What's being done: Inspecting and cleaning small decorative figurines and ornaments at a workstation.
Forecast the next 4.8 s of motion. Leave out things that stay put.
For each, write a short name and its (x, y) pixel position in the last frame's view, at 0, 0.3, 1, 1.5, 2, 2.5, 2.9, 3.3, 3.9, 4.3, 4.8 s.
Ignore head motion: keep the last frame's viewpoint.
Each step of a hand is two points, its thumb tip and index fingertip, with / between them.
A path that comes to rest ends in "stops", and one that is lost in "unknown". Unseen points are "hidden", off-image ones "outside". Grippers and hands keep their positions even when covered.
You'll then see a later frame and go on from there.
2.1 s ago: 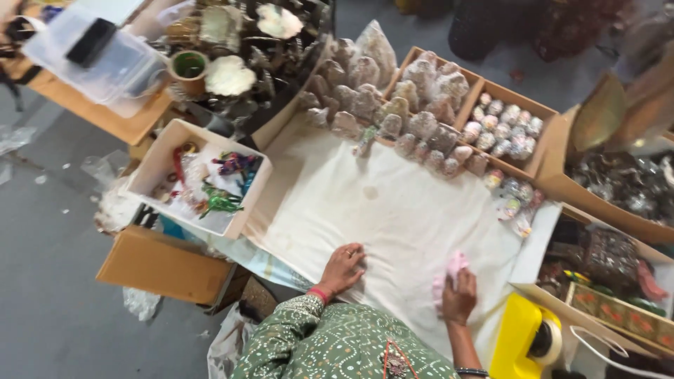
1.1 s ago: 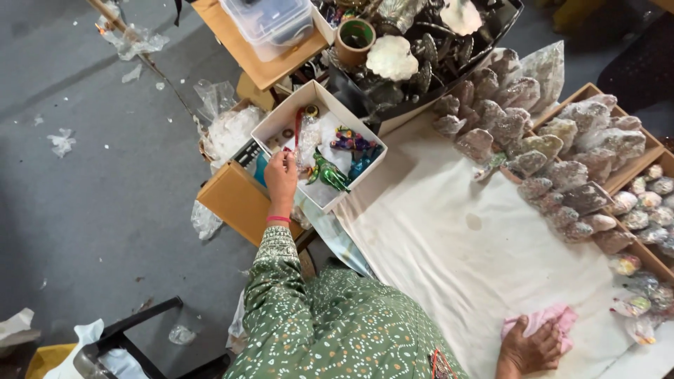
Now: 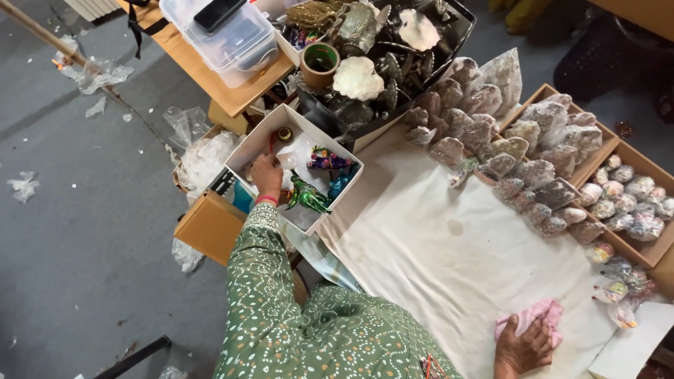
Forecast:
teal painted horse figurine: (339, 185) (339, 185) (339, 185) (343, 177) (324, 155) (286, 152) (303, 160) (314, 153) (305, 156) (353, 180) (440, 255)
purple painted animal figurine: (327, 161) (327, 161) (327, 161) (327, 161) (311, 144) (323, 157) stops
red and gold ornament with round base: (277, 141) (288, 134) (289, 135) (264, 178) stops
left hand: (276, 164)/(276, 159) (297, 155)/(297, 139) (292, 135)/(290, 124) (332, 191)/(324, 184) (297, 160)/(294, 162) (269, 165)/(272, 167) (289, 158)/(277, 152) (327, 165)/(307, 157) (294, 163)/(283, 162) (317, 169)/(330, 171) (421, 229)/(423, 241)

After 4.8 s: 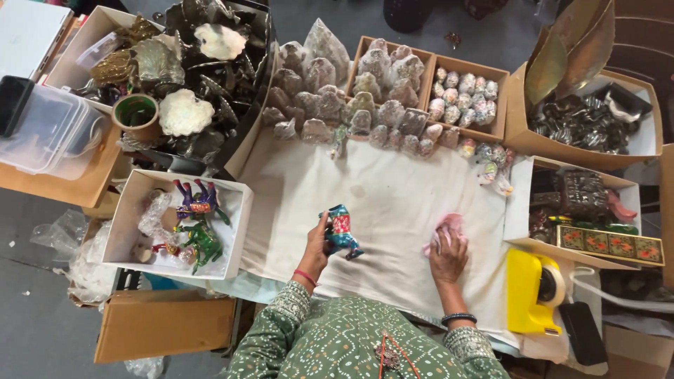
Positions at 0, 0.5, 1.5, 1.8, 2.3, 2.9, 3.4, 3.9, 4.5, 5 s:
teal painted horse figurine: (340, 230) (296, 238) (315, 238) (315, 238) (329, 237) (354, 265) (347, 232) (351, 225) (321, 235) (323, 243)
pink cloth: (447, 232) (447, 232) (447, 232) (447, 232) (441, 240) (363, 220) (358, 235) (366, 228) (381, 225) (381, 225)
long wrapped green figurine: (339, 142) (339, 142) (339, 142) (339, 142) (339, 142) (339, 142) (339, 142) (339, 142) (339, 142) (346, 160)
left hand: (323, 213)/(334, 220) (280, 224)/(298, 227) (301, 214)/(317, 224) (304, 215)/(319, 226) (318, 211)/(333, 224) (352, 229)/(355, 238) (335, 205)/(348, 216) (353, 219)/(350, 219) (322, 218)/(326, 224) (324, 225)/(319, 223)
right hand: (434, 240)/(439, 228) (361, 202)/(368, 186) (360, 216)/(366, 205) (438, 207)/(445, 202) (436, 257)/(442, 245) (357, 227)/(365, 227) (358, 233)/(351, 228) (351, 236)/(363, 235) (329, 184)/(338, 165) (344, 186)/(348, 178)

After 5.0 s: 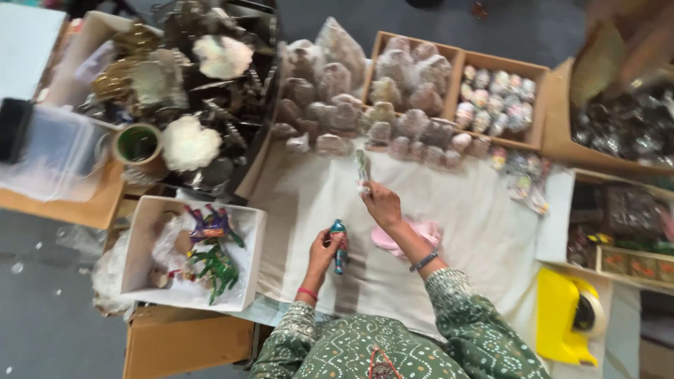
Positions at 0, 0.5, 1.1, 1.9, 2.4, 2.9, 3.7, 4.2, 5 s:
long wrapped green figurine: (362, 169) (493, 225) (496, 219) stops
small wrapped green-yellow ornament: (520, 187) (520, 187) (520, 187) (473, 167) (463, 157) stops
small wrapped blue ornament: (518, 164) (518, 164) (518, 164) (518, 164) (518, 164) (518, 164) (483, 169) (477, 161) (480, 160)
small wrapped multicolored ornament: (533, 167) (533, 167) (533, 167) (533, 167) (533, 167) (533, 167) (533, 167) (533, 167) (506, 170)
left hand: (340, 234)/(334, 229) (335, 233)/(326, 225) (335, 236)/(319, 225) (334, 237)/(324, 229) (335, 237)/(327, 230) (334, 238)/(327, 232) stops
right hand: (360, 193)/(364, 184) (480, 247)/(484, 240) (505, 212)/(514, 207) (461, 177)/(468, 183) (448, 167)/(455, 172) (510, 170)/(519, 167) (476, 177)/(483, 179) (471, 171)/(479, 170) (494, 179)/(506, 180)

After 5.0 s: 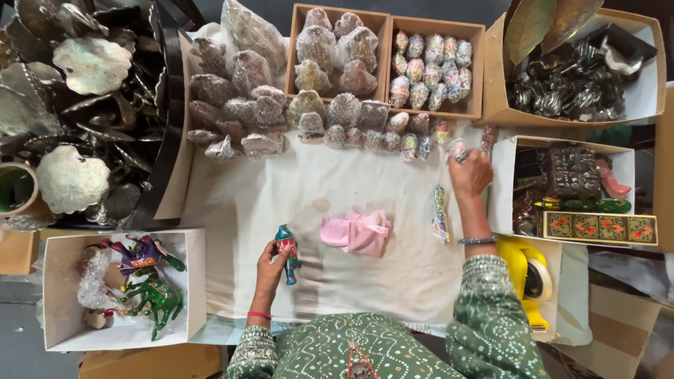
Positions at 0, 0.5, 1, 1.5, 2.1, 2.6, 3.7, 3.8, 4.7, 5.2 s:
teal painted horse figurine: (286, 251) (286, 250) (286, 249) (286, 247) (288, 249) (288, 246) (363, 257) (357, 225) (380, 248) (353, 230)
pink cloth: (356, 233) (356, 233) (356, 233) (356, 233) (356, 233) (349, 228) (364, 238) (363, 253) (412, 220) (368, 265)
long wrapped green figurine: (440, 213) (440, 213) (440, 213) (455, 203) (472, 147) stops
small wrapped multicolored ornament: (460, 152) (438, 157) stops
left hand: (288, 246)/(285, 238) (288, 246)/(287, 239) (288, 244)/(286, 237) (289, 243)/(287, 237) (290, 244)/(288, 237) (278, 239)/(289, 237) (356, 231)/(372, 225) (338, 224)/(357, 218) (365, 233)/(384, 238) (340, 226)/(353, 222)
right hand: (454, 158)/(466, 157) (431, 159)/(445, 160) (455, 216)/(467, 210) (447, 222)/(456, 215) (465, 165)/(476, 160) (350, 247)/(365, 218) (370, 257)/(371, 243) (368, 274)/(369, 260) (414, 221)/(406, 219) (368, 271)/(368, 263)

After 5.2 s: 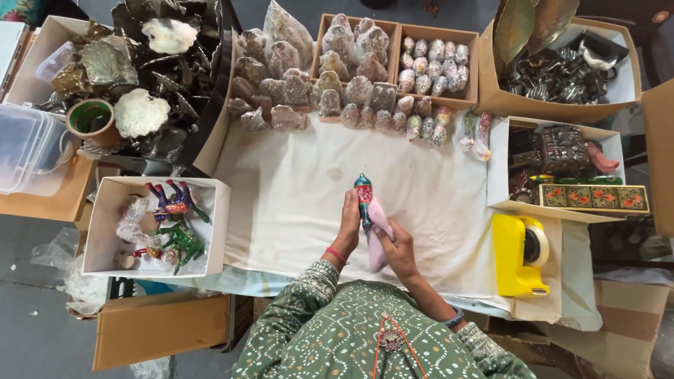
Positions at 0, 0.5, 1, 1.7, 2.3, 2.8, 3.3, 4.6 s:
teal painted horse figurine: (364, 198) (384, 210) (379, 229) (377, 198) (377, 197) (386, 200) (379, 199) (371, 200)
pink cloth: (377, 230) (394, 201) (387, 208) (425, 174) (410, 203) (412, 210) (386, 218) (393, 207)
left hand: (353, 192)/(364, 193) (373, 208)/(373, 201) (379, 208)/(374, 203) (373, 201)/(367, 189) (369, 202)/(364, 189) (370, 203)/(355, 198) (369, 199)/(380, 200) (358, 195)/(370, 196)
right hand: (376, 228)/(377, 224) (382, 212)/(386, 199) (377, 231)/(379, 223) (414, 188)/(419, 184) (412, 202)/(412, 196) (399, 202)/(403, 196) (386, 225)/(388, 209) (388, 201)/(380, 210)

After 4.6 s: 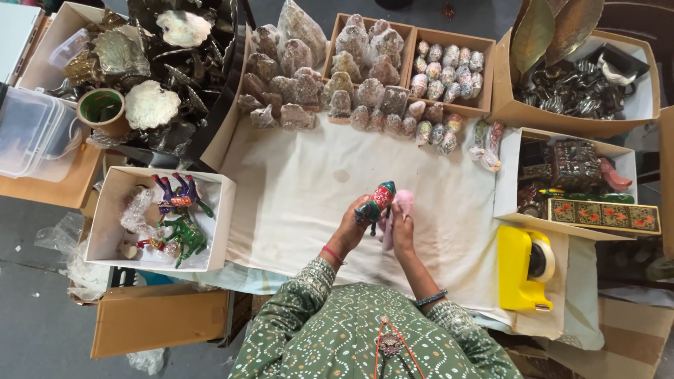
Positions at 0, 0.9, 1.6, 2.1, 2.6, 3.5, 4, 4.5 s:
teal painted horse figurine: (378, 202) (382, 192) (358, 193) (365, 195) (371, 188) (363, 201) (364, 194) (367, 190)
pink cloth: (399, 211) (398, 190) (360, 175) (379, 179) (381, 220) (365, 172) (361, 180) (378, 166)
left hand: (366, 197)/(377, 198) (387, 208)/(373, 191) (362, 199)/(362, 192) (363, 199)/(361, 186) (371, 202)/(358, 184) (367, 204)/(362, 188) (364, 205)/(361, 197) (364, 205)/(359, 185)
right hand: (395, 204)/(386, 213) (385, 191)/(389, 192) (360, 181)/(362, 173) (373, 186)/(377, 176) (379, 220)/(378, 221) (363, 173)/(368, 175) (359, 187)/(359, 179) (378, 155)/(377, 163)

